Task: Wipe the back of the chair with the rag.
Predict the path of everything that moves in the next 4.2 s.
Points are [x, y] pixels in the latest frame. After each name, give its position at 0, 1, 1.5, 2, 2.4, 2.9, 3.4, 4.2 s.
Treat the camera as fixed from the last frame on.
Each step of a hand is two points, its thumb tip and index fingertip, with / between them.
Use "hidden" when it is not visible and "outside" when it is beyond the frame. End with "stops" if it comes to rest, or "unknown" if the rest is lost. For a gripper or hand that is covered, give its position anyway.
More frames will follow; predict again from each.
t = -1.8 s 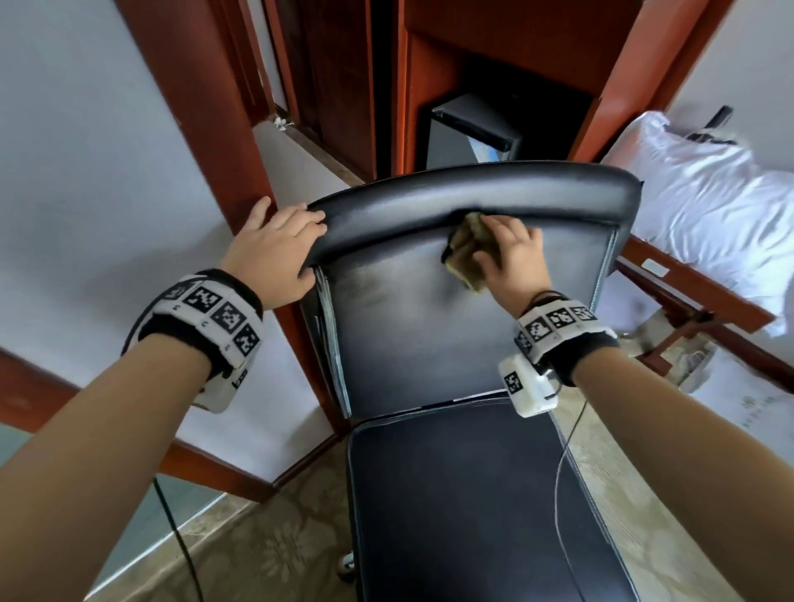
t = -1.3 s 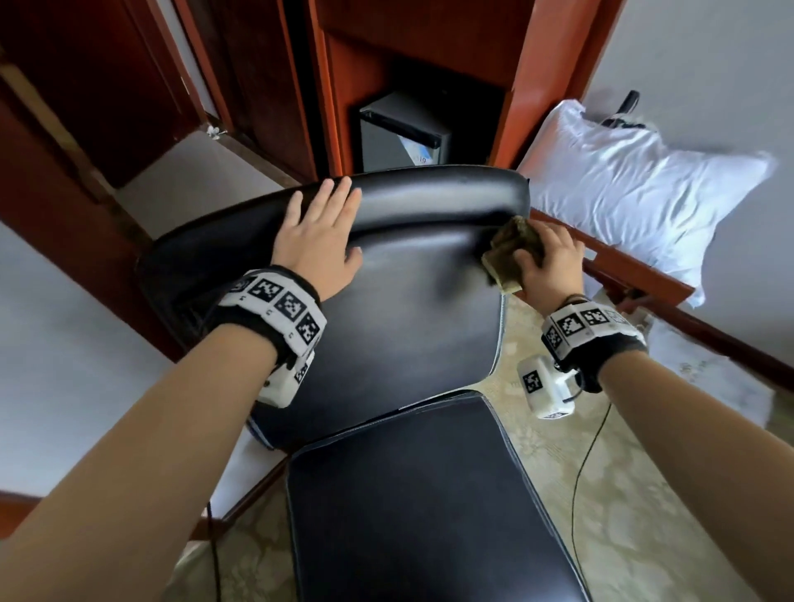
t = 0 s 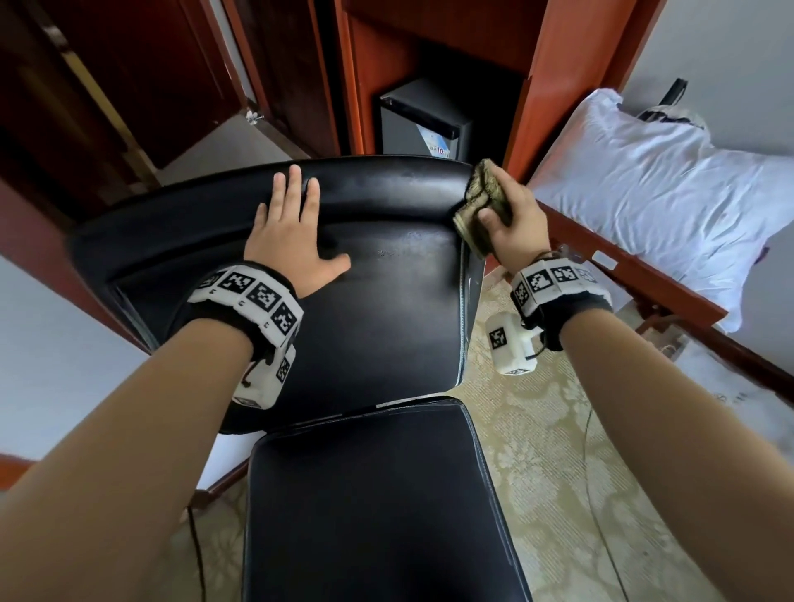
olive green rag: [480, 209] [478, 279] [465, 255] [464, 306] [448, 263] [447, 253] [450, 246] [452, 240]
right hand: [483, 213]/[491, 166] [482, 297]/[482, 255] [457, 283]/[457, 233] [468, 304]/[456, 263] [443, 273]/[460, 237] [452, 244]/[464, 221] [440, 265]/[455, 235] [440, 251]/[463, 217]

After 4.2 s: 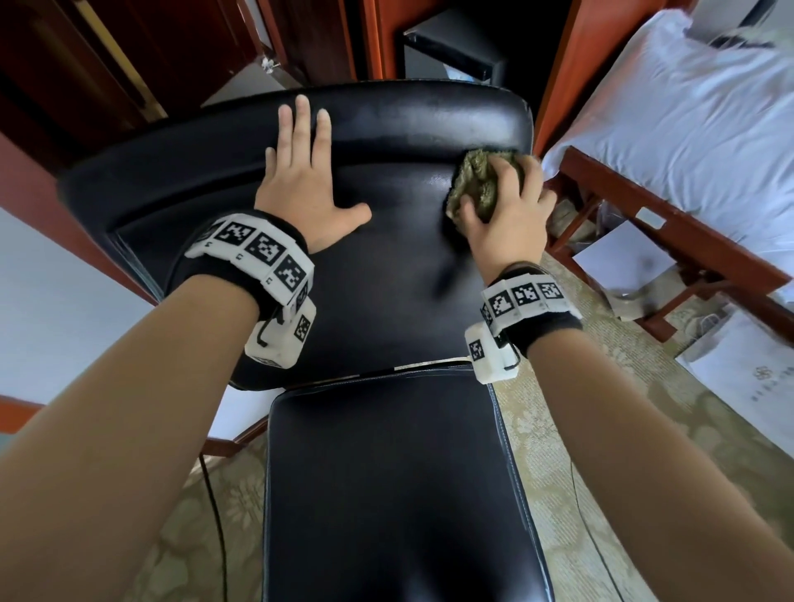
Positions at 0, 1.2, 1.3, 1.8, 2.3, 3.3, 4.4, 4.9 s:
olive green rag: [480, 186] [496, 200] [489, 205] [474, 203] [504, 199] [502, 186] [492, 178] [495, 206]
right hand: [466, 198]/[494, 158] [471, 212]/[495, 172] [467, 216]/[491, 175] [474, 209]/[480, 165] [520, 191]/[503, 155] [498, 195]/[497, 160] [496, 189]/[484, 156] [500, 198]/[503, 159]

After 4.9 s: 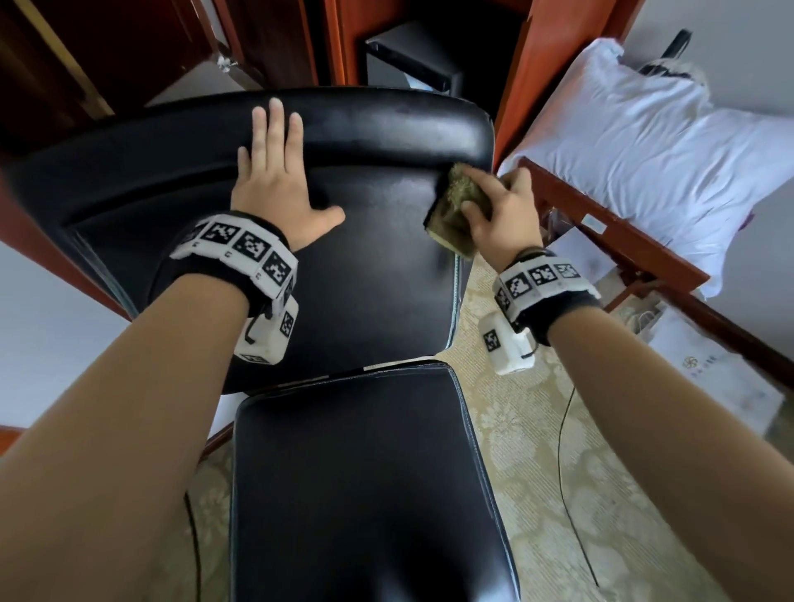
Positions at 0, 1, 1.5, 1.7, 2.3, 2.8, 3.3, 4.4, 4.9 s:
olive green rag: [460, 209] [466, 253] [476, 242] [445, 220] [440, 266] [438, 266] [444, 221] [441, 292] [444, 259]
left hand: [340, 211]/[290, 116] [340, 208]/[294, 115] [341, 208]/[290, 113] [340, 209]/[291, 114] [344, 206]/[291, 114] [343, 206]/[292, 113] [338, 209]/[299, 126] [370, 269]/[329, 177] [371, 269]/[329, 176]
right hand: [465, 201]/[466, 165] [455, 269]/[457, 242] [473, 243]/[474, 207] [450, 218]/[455, 184] [436, 265]/[456, 234] [439, 264]/[454, 232] [446, 217]/[466, 182] [442, 292]/[456, 265] [447, 257]/[462, 227]

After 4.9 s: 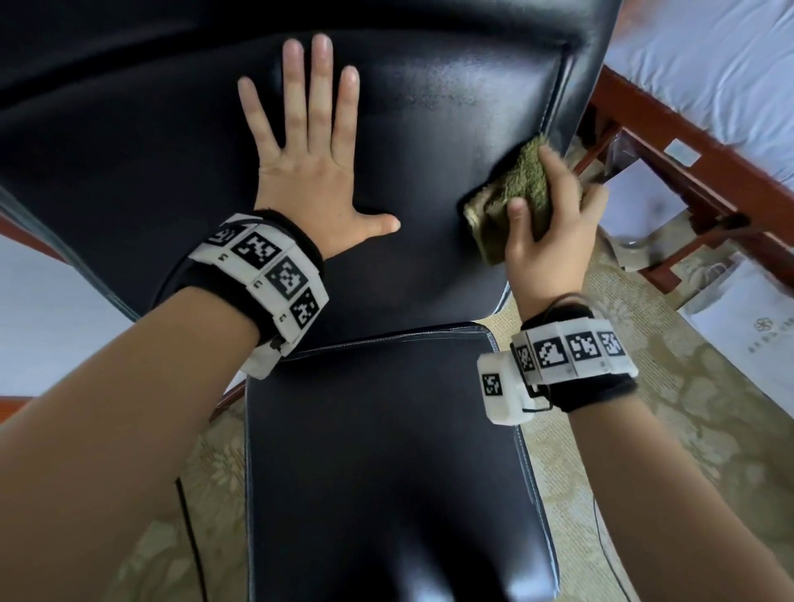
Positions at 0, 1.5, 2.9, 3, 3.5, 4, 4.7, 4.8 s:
olive green rag: [510, 200] [503, 245] [510, 236] [505, 244] [512, 218] [512, 210] [512, 228] [511, 249]
left hand: [401, 215]/[336, 61] [402, 177]/[332, 57] [375, 217]/[374, 168] [376, 217]/[375, 168] [387, 226]/[377, 166] [390, 237]/[376, 169] [393, 239]/[374, 168] [395, 240]/[377, 169]
right hand: [516, 197]/[542, 150] [497, 252]/[519, 201] [510, 239]/[536, 205] [507, 245]/[534, 214] [516, 219]/[540, 181] [519, 212]/[545, 171] [519, 232]/[536, 189] [513, 255]/[526, 213]

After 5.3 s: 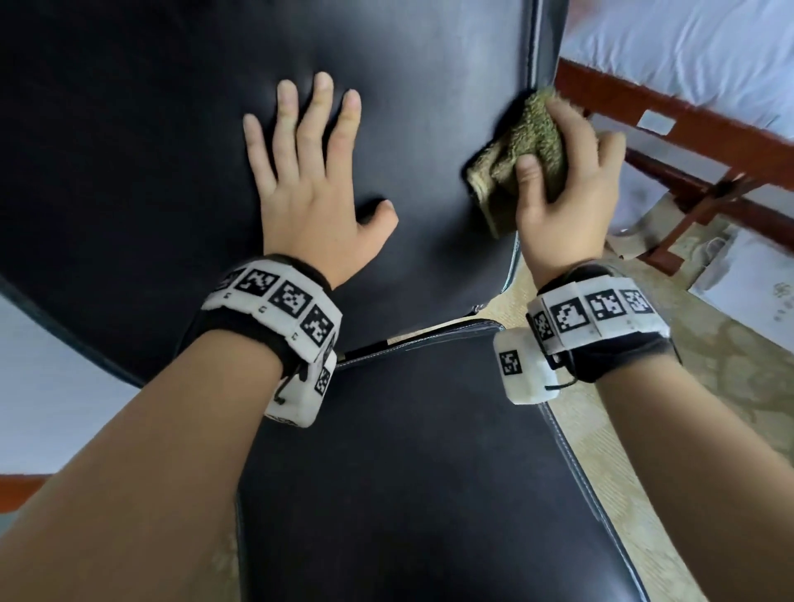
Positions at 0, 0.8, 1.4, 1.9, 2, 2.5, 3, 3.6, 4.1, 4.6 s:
olive green rag: [517, 158] [514, 219] [514, 68] [508, 36] [504, 51] [543, 68] [500, 211] [493, 177] [512, 231] [503, 250]
left hand: [375, 200]/[338, 103] [399, 219]/[348, 90] [411, 219]/[352, 91] [405, 227]/[336, 94] [405, 228]/[336, 93] [407, 219]/[336, 96] [405, 220]/[339, 91] stops
right hand: [526, 157]/[549, 109] [527, 210]/[530, 159] [521, 54]/outside [513, 26]/outside [504, 55]/outside [545, 75]/outside [494, 222]/[501, 174] [486, 188]/[504, 129] [510, 241]/[530, 193] [498, 256]/[507, 212]

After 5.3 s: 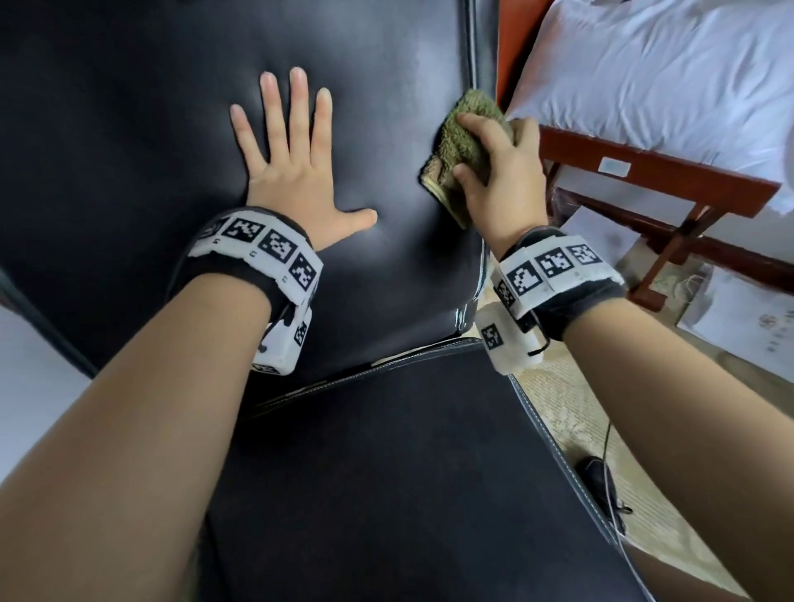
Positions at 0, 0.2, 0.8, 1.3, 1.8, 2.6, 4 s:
olive green rag: [463, 153] [462, 156] [465, 191] [470, 223] [458, 213] [482, 258] [476, 240]
left hand: [373, 212]/[317, 87] [358, 235]/[334, 148] [351, 420]/[302, 454] [375, 411]/[305, 454] [378, 411]/[303, 451] [384, 415]/[308, 451] [348, 264]/[329, 136]
right hand: [458, 169]/[458, 117] [462, 173]/[460, 121] [462, 206]/[463, 160] [462, 231]/[483, 194] [455, 219]/[470, 183] [480, 255]/[489, 218] [476, 244]/[471, 205]

